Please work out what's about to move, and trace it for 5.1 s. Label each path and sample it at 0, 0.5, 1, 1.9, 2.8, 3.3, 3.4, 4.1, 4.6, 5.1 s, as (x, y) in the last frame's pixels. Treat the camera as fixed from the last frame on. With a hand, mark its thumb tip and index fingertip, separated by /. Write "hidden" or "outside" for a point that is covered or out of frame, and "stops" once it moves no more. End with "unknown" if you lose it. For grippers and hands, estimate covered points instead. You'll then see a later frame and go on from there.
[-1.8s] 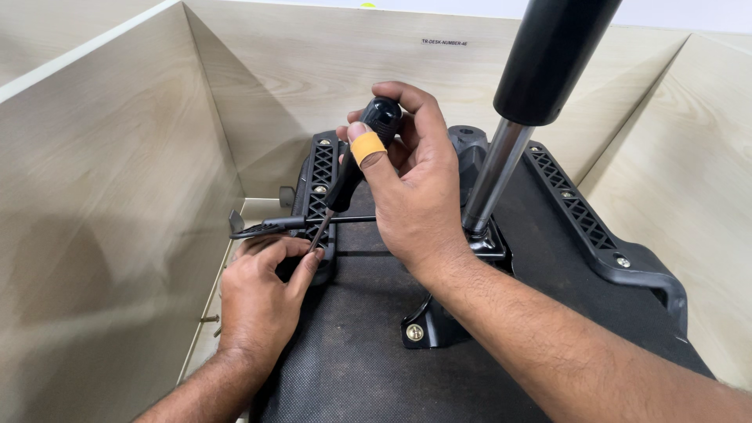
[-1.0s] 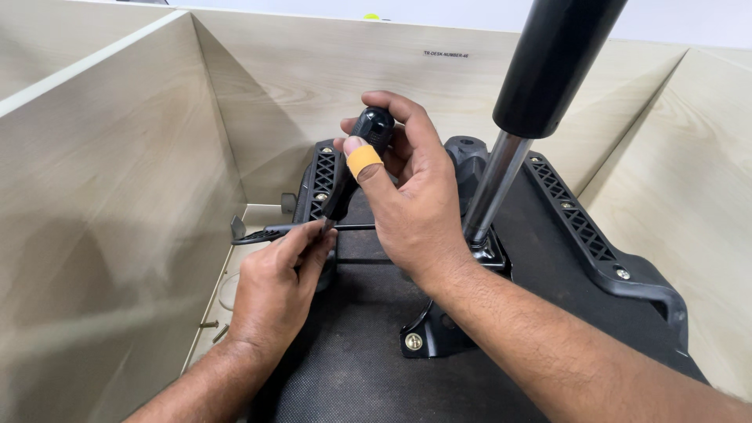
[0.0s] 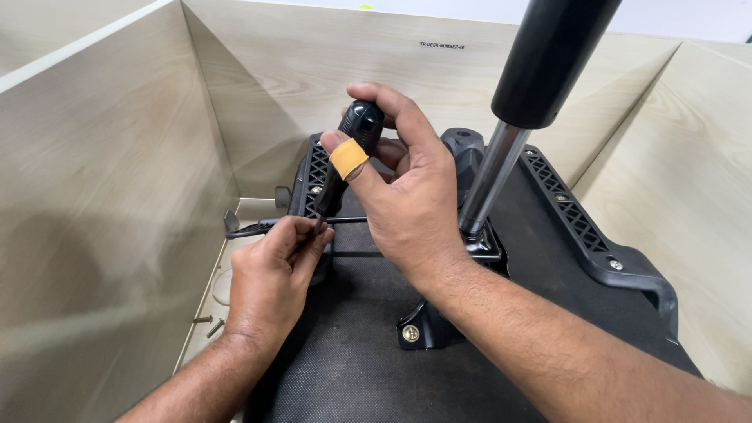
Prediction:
right hand: (332, 147)/(351, 97) (337, 140)/(346, 93) (347, 136)/(363, 98) (333, 147)/(356, 93) (334, 144)/(354, 92) (332, 137)/(349, 89) (332, 139)/(349, 89) (333, 134)/(348, 87) (349, 133)/(352, 87) (327, 138)/(342, 90)

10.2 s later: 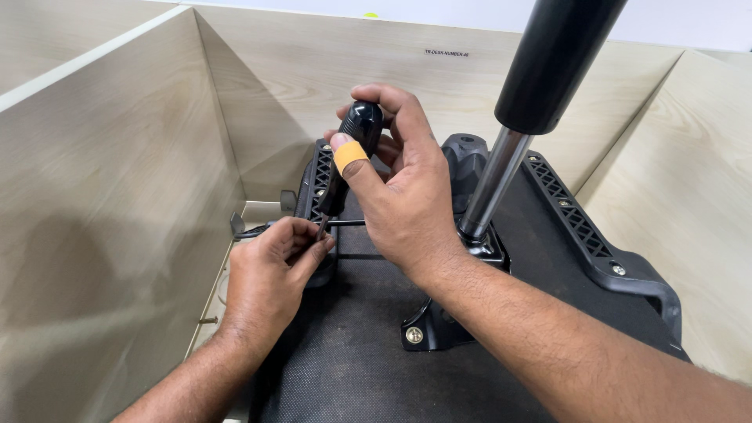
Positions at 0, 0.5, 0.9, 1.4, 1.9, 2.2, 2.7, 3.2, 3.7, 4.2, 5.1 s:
black-handled screwdriver: (338, 180) (336, 178) (324, 177) (316, 178) (323, 186) (326, 188) (327, 184) (324, 185) (325, 180) (341, 172) (352, 188)
left hand: (327, 244)/(318, 238) (327, 240)/(318, 236) (318, 232)/(307, 229) (312, 242)/(303, 238) (317, 242)/(308, 241) (323, 244)/(311, 243) (295, 220)/(309, 240) (316, 247)/(312, 242) (317, 239)/(311, 232) (324, 232)/(318, 230) (335, 239)/(324, 237)
right hand: (342, 146)/(356, 96) (332, 148)/(352, 94) (324, 152)/(342, 91) (309, 151)/(325, 95) (313, 155)/(328, 103) (327, 156)/(326, 102) (319, 152)/(321, 104) (314, 153)/(329, 103) (337, 144)/(329, 103) (363, 121)/(357, 88) (360, 157)/(369, 115)

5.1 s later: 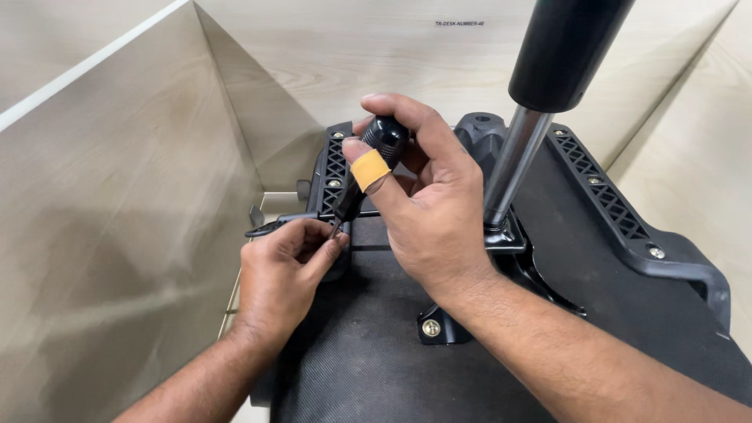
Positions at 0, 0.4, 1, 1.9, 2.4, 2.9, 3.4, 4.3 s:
left hand: (343, 239)/(333, 237) (343, 243)/(333, 239) (338, 248)/(330, 239) (286, 225)/(323, 228) (286, 225)/(322, 227) (303, 237)/(323, 228) (330, 244)/(331, 232) (340, 277)/(344, 215)
right hand: (357, 158)/(367, 110) (367, 150)/(372, 100) (352, 157)/(380, 109) (362, 138)/(372, 85) (374, 135)/(390, 93) (343, 151)/(372, 88) (367, 149)/(383, 99) (370, 142)/(381, 124)

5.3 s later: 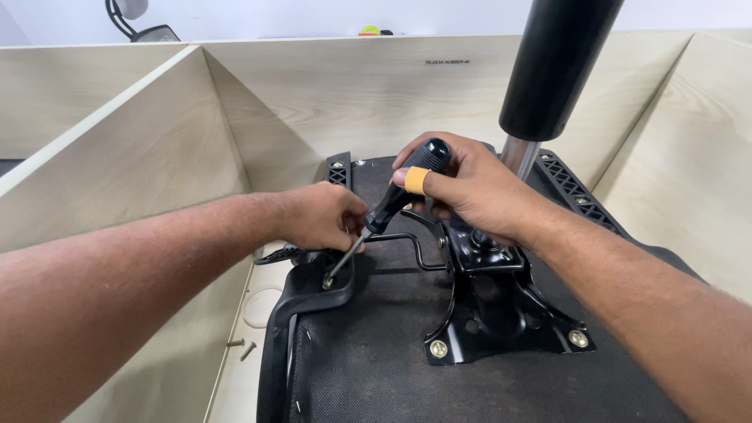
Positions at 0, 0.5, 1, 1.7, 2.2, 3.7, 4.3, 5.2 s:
black-handled screwdriver: (394, 202) (387, 194) (388, 186) (360, 183) (357, 183) (347, 181) (345, 180) (352, 183)
left hand: (356, 244)/(356, 234) (359, 247)/(354, 244) (378, 231)/(372, 238) (385, 238)/(378, 241) stops
right hand: (397, 178)/(400, 175) (400, 174)/(401, 150) (401, 149)/(400, 135) (366, 132)/(373, 116) (361, 134)/(379, 97) (354, 133)/(374, 100) (354, 132)/(362, 93) (351, 143)/(372, 108)

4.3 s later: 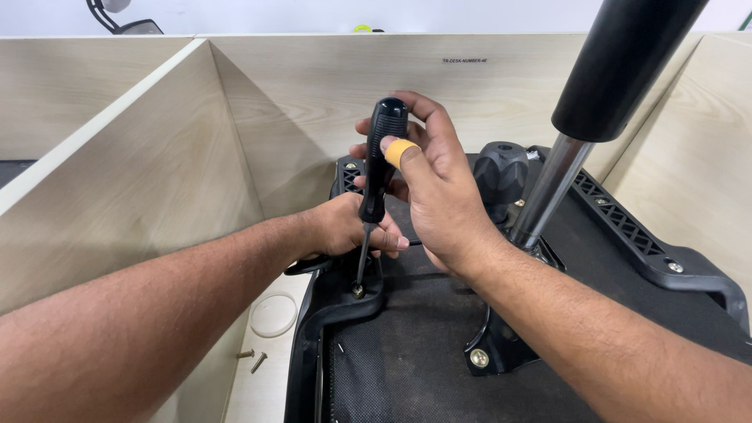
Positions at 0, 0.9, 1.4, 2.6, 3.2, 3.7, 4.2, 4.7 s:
right hand: (388, 138)/(390, 97) (385, 150)/(399, 112) (387, 143)/(393, 110) (370, 142)/(393, 99) (358, 148)/(379, 101) (350, 155)/(369, 104) (357, 143)/(369, 95) (374, 148)/(372, 99)

